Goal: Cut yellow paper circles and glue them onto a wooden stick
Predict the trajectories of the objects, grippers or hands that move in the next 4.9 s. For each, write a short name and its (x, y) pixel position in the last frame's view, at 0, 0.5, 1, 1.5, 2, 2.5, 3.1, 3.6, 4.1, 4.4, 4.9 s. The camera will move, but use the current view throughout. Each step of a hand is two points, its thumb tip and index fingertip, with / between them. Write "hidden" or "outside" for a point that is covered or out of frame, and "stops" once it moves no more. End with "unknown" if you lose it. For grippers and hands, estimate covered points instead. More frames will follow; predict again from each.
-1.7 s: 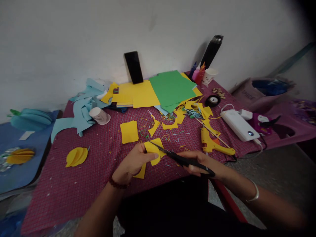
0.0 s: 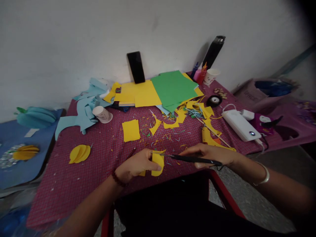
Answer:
black-handled scissors: (190, 159) (186, 161) (188, 161) (191, 159) (193, 158) (191, 154) (182, 139) stops
folded yellow paper circle: (157, 164) (161, 162) (161, 164) (160, 164) (160, 165) (159, 165) (110, 147) (112, 150) (98, 156) (95, 159) (96, 161)
yellow paper semicircle template: (157, 163) (161, 161) (161, 163) (160, 164) (160, 165) (159, 164) (111, 147) (113, 149) (101, 155) (97, 157) (98, 159)
left hand: (162, 171)/(162, 169) (166, 167)/(166, 166) (166, 170)/(166, 168) (163, 172)/(165, 167) (162, 172)/(164, 168) (162, 173)/(164, 169) (116, 146)/(115, 146) (120, 155)/(119, 150) (106, 156)/(109, 154) (103, 159)/(105, 156) (100, 161)/(107, 159)
right hand: (195, 168)/(178, 159) (190, 171)/(174, 159) (192, 171)/(176, 159) (193, 169)/(177, 158) (193, 167)/(177, 157) (192, 163)/(178, 153) (187, 145)/(183, 137) (117, 157)/(108, 150) (107, 157)/(100, 157) (105, 158)/(99, 158) (105, 160)/(98, 161)

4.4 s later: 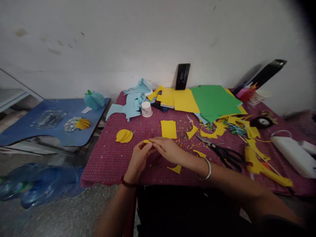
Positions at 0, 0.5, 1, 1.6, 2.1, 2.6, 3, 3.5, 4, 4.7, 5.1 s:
folded yellow paper circle: (147, 142) (147, 143) (150, 145) (157, 146) (167, 145) (161, 148) (163, 151) (126, 137) stops
yellow paper semicircle template: (147, 141) (147, 143) (150, 144) (158, 147) (169, 145) (162, 148) (163, 148) (182, 129) (193, 122) (193, 126) (191, 128)
left hand: (153, 143)/(153, 142) (150, 145)/(153, 145) (152, 146)/(155, 150) (154, 144)/(161, 153) (165, 143)/(170, 151) (164, 148)/(165, 152) (168, 154)/(167, 159) (125, 139)/(126, 146) (151, 135)/(151, 131) (175, 140)/(172, 129) (171, 134)/(172, 132)
right hand: (153, 144)/(146, 142) (153, 145)/(146, 144) (154, 151)/(149, 149) (163, 151)/(158, 151) (172, 149)/(167, 149) (169, 153)/(163, 154) (167, 150)/(164, 149) (182, 132)/(180, 132) (194, 124)/(194, 126) (196, 122)/(192, 123) (192, 125)/(190, 126)

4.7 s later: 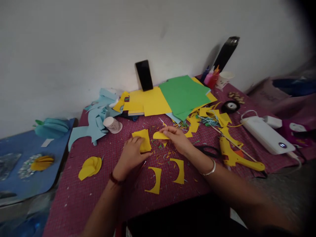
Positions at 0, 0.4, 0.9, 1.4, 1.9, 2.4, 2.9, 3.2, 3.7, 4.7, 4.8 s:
yellow paper semicircle template: (160, 136) (160, 138) (156, 148) (161, 144) (161, 144) (155, 142) (164, 135) (156, 150) (152, 148) (151, 145) (150, 145)
yellow paper square: (142, 140) (142, 139) (144, 138) (150, 142) (149, 147) (149, 143) (142, 145) (149, 144) (152, 147) (150, 144) (149, 144)
left hand: (150, 152)/(145, 140) (144, 148)/(145, 145) (139, 146)/(141, 147) (136, 144)/(139, 140) (149, 149)/(149, 145) (146, 148)/(149, 149) (145, 145)/(143, 140) (150, 146)/(151, 146) (147, 144)/(152, 143) (149, 151)/(150, 144) (148, 150)/(149, 142)
right hand: (162, 131)/(160, 132) (160, 135)/(159, 135) (157, 139)/(155, 145) (156, 143)/(163, 146) (158, 151)/(153, 146) (156, 145)/(159, 148) (162, 135)/(162, 131) (155, 146)/(158, 146) (155, 147)/(154, 149) (160, 137)/(160, 137) (160, 136)/(162, 140)

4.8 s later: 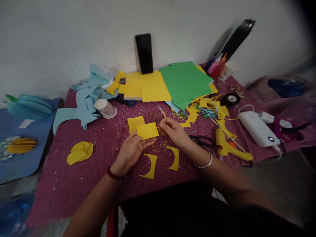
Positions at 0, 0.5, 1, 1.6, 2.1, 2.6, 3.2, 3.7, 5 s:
black-handled scissors: (198, 140) (198, 140) (198, 140) (198, 140) (198, 140) (198, 140) (198, 140) (198, 140) (191, 168)
yellow paper semicircle template: (148, 132) (147, 130) (149, 131) (148, 131) (145, 133) (149, 137) (150, 134) (142, 131) (148, 142)
yellow paper square: (148, 131) (147, 129) (149, 130) (148, 130) (145, 131) (148, 135) (149, 133) (142, 130) (147, 140)
left hand: (146, 137)/(147, 130) (143, 136)/(148, 128) (146, 137)/(153, 134) (147, 138)/(152, 134) (146, 136)/(146, 140) (139, 131)/(148, 139) (151, 138)/(149, 150) (148, 131)/(144, 130) (154, 140)/(148, 135)
right hand: (160, 124)/(161, 128) (156, 127)/(158, 133) (156, 127)/(158, 130) (154, 131)/(157, 130) (157, 128)/(156, 134) (150, 141)/(150, 143) (150, 140)/(152, 140) (153, 136)/(157, 139) (204, 187)/(177, 154)

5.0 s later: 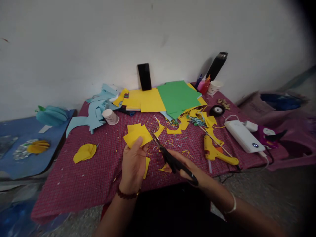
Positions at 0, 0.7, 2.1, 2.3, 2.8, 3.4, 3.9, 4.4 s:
yellow paper semicircle template: (139, 138) (142, 139) (145, 137) (144, 137) (144, 138) (144, 140) (150, 144) (150, 145)
yellow paper square: (138, 137) (141, 138) (144, 136) (144, 136) (144, 137) (145, 138) (151, 143) (151, 144)
left hand: (143, 137)/(139, 133) (147, 138)/(142, 131) (149, 136)/(144, 131) (150, 137)/(145, 130) (149, 137)/(146, 133) (150, 140)/(149, 137) (156, 145)/(154, 144) (156, 146)/(153, 144)
right hand: (179, 175)/(164, 152) (171, 171)/(161, 151) (173, 166)/(163, 151) (173, 167)/(164, 153) (174, 170)/(165, 155) (178, 172)/(167, 158) (181, 171)/(165, 156) (181, 172)/(165, 157)

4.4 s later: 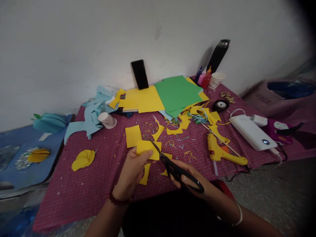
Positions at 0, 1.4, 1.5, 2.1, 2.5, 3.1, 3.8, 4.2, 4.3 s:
black-handled scissors: (173, 167) (179, 171) (180, 171) (184, 172) (187, 173) (188, 173) (185, 145) (179, 145) (179, 145)
yellow paper semicircle template: (148, 150) (150, 156) (150, 156) (152, 159) (153, 162) (156, 165) (145, 161) (147, 163) (146, 164)
yellow paper square: (149, 149) (152, 153) (152, 153) (153, 156) (155, 159) (157, 161) (146, 156) (148, 158) (148, 161)
left hand: (154, 151)/(151, 148) (156, 156)/(156, 152) (156, 157)/(157, 153) (157, 162)/(160, 156) (159, 166)/(162, 161) (161, 168)/(164, 163) (149, 164)/(150, 159) (149, 167)/(150, 166) (150, 169)/(151, 169)
right hand: (182, 179)/(165, 161) (186, 182)/(171, 167) (186, 182)/(172, 167) (191, 183)/(175, 168) (193, 186)/(176, 169) (192, 185)/(177, 167) (191, 150)/(182, 140) (162, 168)/(162, 168) (153, 174)/(155, 173)

